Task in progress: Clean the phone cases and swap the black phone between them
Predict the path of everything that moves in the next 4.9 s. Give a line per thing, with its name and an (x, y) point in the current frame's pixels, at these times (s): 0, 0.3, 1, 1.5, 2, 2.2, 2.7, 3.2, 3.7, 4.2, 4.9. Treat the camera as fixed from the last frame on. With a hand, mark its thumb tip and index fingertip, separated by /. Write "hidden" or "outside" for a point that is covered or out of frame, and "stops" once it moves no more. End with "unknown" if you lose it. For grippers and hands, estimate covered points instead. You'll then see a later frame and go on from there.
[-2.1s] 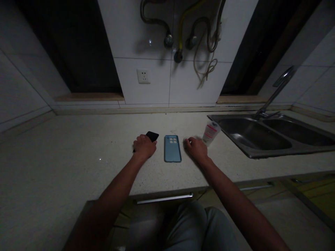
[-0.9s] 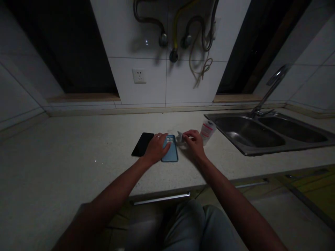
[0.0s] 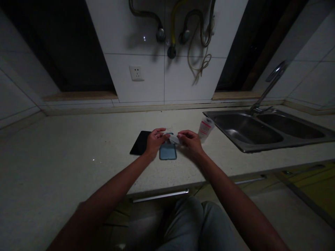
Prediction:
white cleaning wipe: (173, 138) (172, 140) (172, 143) (171, 146) (165, 141) (167, 141) (167, 140) (168, 140) (167, 142) (169, 143) (173, 156)
white and pink cleanser tube: (205, 130) (205, 130) (205, 130) (205, 130) (205, 130) (205, 130) (205, 130) (205, 130) (199, 130) (184, 131) (182, 135)
left hand: (171, 135)/(165, 130) (170, 135)/(166, 130) (169, 135)/(169, 131) (172, 143)/(174, 141) (164, 134)/(168, 134) (164, 134)/(172, 134) (164, 133)/(171, 133) (161, 131)/(171, 132) (165, 134)/(167, 135) (177, 142)/(176, 135) (180, 145)/(181, 141)
right hand: (178, 135)/(178, 135) (180, 132)/(177, 136) (178, 137)/(177, 136) (179, 139)/(177, 136) (187, 140)/(180, 134) (190, 140)/(187, 140) (187, 137)/(185, 138) (208, 135)/(211, 135) (195, 127)/(199, 128) (188, 129)/(185, 127) (186, 133)/(182, 133)

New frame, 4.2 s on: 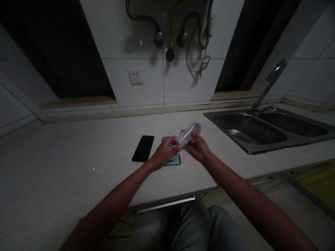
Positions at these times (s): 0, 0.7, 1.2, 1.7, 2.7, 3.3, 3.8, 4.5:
white cleaning wipe: (172, 148) (177, 162) (180, 161) (174, 146) (176, 150) (176, 151) (164, 155) (164, 155)
white and pink cleanser tube: (187, 135) (186, 139) (190, 138) (203, 130) (192, 138) (201, 132) (204, 132) (208, 131)
left hand: (182, 146)/(179, 139) (185, 150)/(184, 145) (185, 146)/(186, 145) (172, 146)/(171, 139) (175, 143)/(176, 139) (171, 142)/(173, 138) (168, 139)/(168, 136) (168, 140)/(168, 136)
right hand: (192, 133)/(188, 130) (190, 137)/(185, 137) (196, 130)/(192, 130) (203, 128)/(203, 126) (187, 140)/(188, 135) (202, 128)/(203, 128) (197, 133)/(202, 131) (203, 128)/(206, 129)

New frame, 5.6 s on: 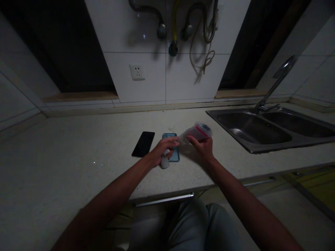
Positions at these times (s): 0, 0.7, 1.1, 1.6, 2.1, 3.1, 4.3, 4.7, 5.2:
blue cartoon phone case: (173, 152) (173, 152) (173, 152) (173, 152) (173, 152) (176, 147) (166, 145) (166, 145) (170, 149)
white cleaning wipe: (165, 160) (161, 152) (163, 143) (171, 145) (182, 135) (176, 136) (165, 158) (170, 149) (168, 132)
white and pink cleanser tube: (195, 134) (214, 126) (216, 127) (214, 130) stops
left hand: (179, 144)/(178, 140) (168, 134)/(168, 132) (160, 133)/(162, 128) (171, 141)/(169, 128) (167, 137)/(166, 134) (170, 134)/(170, 135) (157, 130)/(165, 131) (158, 130)/(172, 132) (166, 132)/(175, 136)
right hand: (187, 137)/(190, 134) (206, 126)/(211, 128) (207, 128)/(216, 128) (174, 142)/(173, 131) (185, 126)/(187, 132) (176, 134)/(176, 137) (169, 168)/(168, 169) (173, 152)/(173, 153) (169, 136)/(169, 138)

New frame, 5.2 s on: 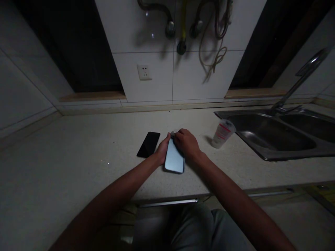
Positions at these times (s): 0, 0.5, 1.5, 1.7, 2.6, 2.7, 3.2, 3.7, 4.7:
blue cartoon phone case: (175, 154) (172, 147) (175, 155) (175, 155) (177, 149) (178, 148) (173, 142) stops
white cleaning wipe: (174, 134) (167, 160) (188, 133) (181, 132) (188, 133) (187, 132) (169, 144) (176, 148) (171, 144)
left hand: (171, 134)/(181, 138) (165, 132)/(175, 132) (171, 135)/(184, 141) (174, 136)/(180, 141) (175, 135)/(188, 141) (177, 138)/(187, 142) (166, 133)/(179, 136) (165, 133)/(178, 134) (167, 133)/(181, 135)
right hand: (175, 137)/(174, 140) (169, 165)/(172, 169) (188, 132)/(189, 137) (185, 131)/(185, 138) (187, 131)/(186, 138) (188, 131)/(186, 138) (173, 154)/(166, 153) (181, 140)/(182, 147) (173, 150)/(168, 152)

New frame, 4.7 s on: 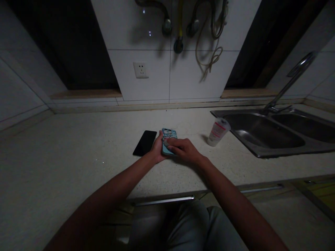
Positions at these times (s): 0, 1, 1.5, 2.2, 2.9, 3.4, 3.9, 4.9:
black smartphone with white back: (145, 143) (145, 143) (137, 148) (148, 144) (173, 150) (178, 153) (165, 139) (166, 138)
blue cartoon phone case: (169, 141) (174, 139) (180, 136) stops
white cleaning wipe: (167, 142) (187, 138) (187, 138) (186, 139) (177, 136) (171, 133) (167, 147) (165, 143)
left hand: (164, 131)/(177, 134) (178, 147)/(174, 135) (163, 137)/(158, 129) (161, 141)/(152, 135) (168, 133)/(182, 138) (163, 130)/(180, 133) (152, 128)/(167, 128) (152, 126)/(169, 128)
right hand: (169, 148)/(164, 150) (191, 127)/(191, 132) (191, 127)/(191, 131) (189, 129)/(188, 132) unknown

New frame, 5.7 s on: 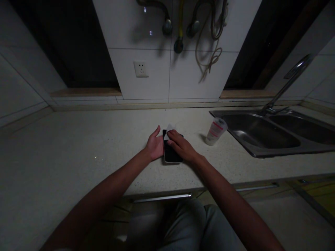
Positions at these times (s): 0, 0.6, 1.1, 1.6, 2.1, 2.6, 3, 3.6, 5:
black smartphone with white back: (172, 149) (166, 139) (173, 150) (174, 153) (171, 145) (168, 141) (176, 152) (168, 139) (163, 148)
white cleaning wipe: (169, 132) (166, 146) (173, 133) (170, 133) (172, 133) (170, 134) (168, 131) (163, 148) (178, 132)
left hand: (160, 127)/(176, 131) (155, 126)/(170, 128) (163, 128)/(178, 134) (165, 128)/(180, 135) (160, 126)/(174, 130) (155, 125)/(169, 128) (164, 128)/(180, 131) (160, 127)/(172, 130) (165, 131)/(174, 135)
right hand: (168, 142)/(164, 136) (170, 145)/(174, 155) (173, 137)/(170, 132) (172, 138)/(168, 133) (172, 139)/(170, 139) (174, 136)/(172, 140) (171, 139)/(167, 139) (169, 149)/(169, 154) (182, 128)/(181, 133)

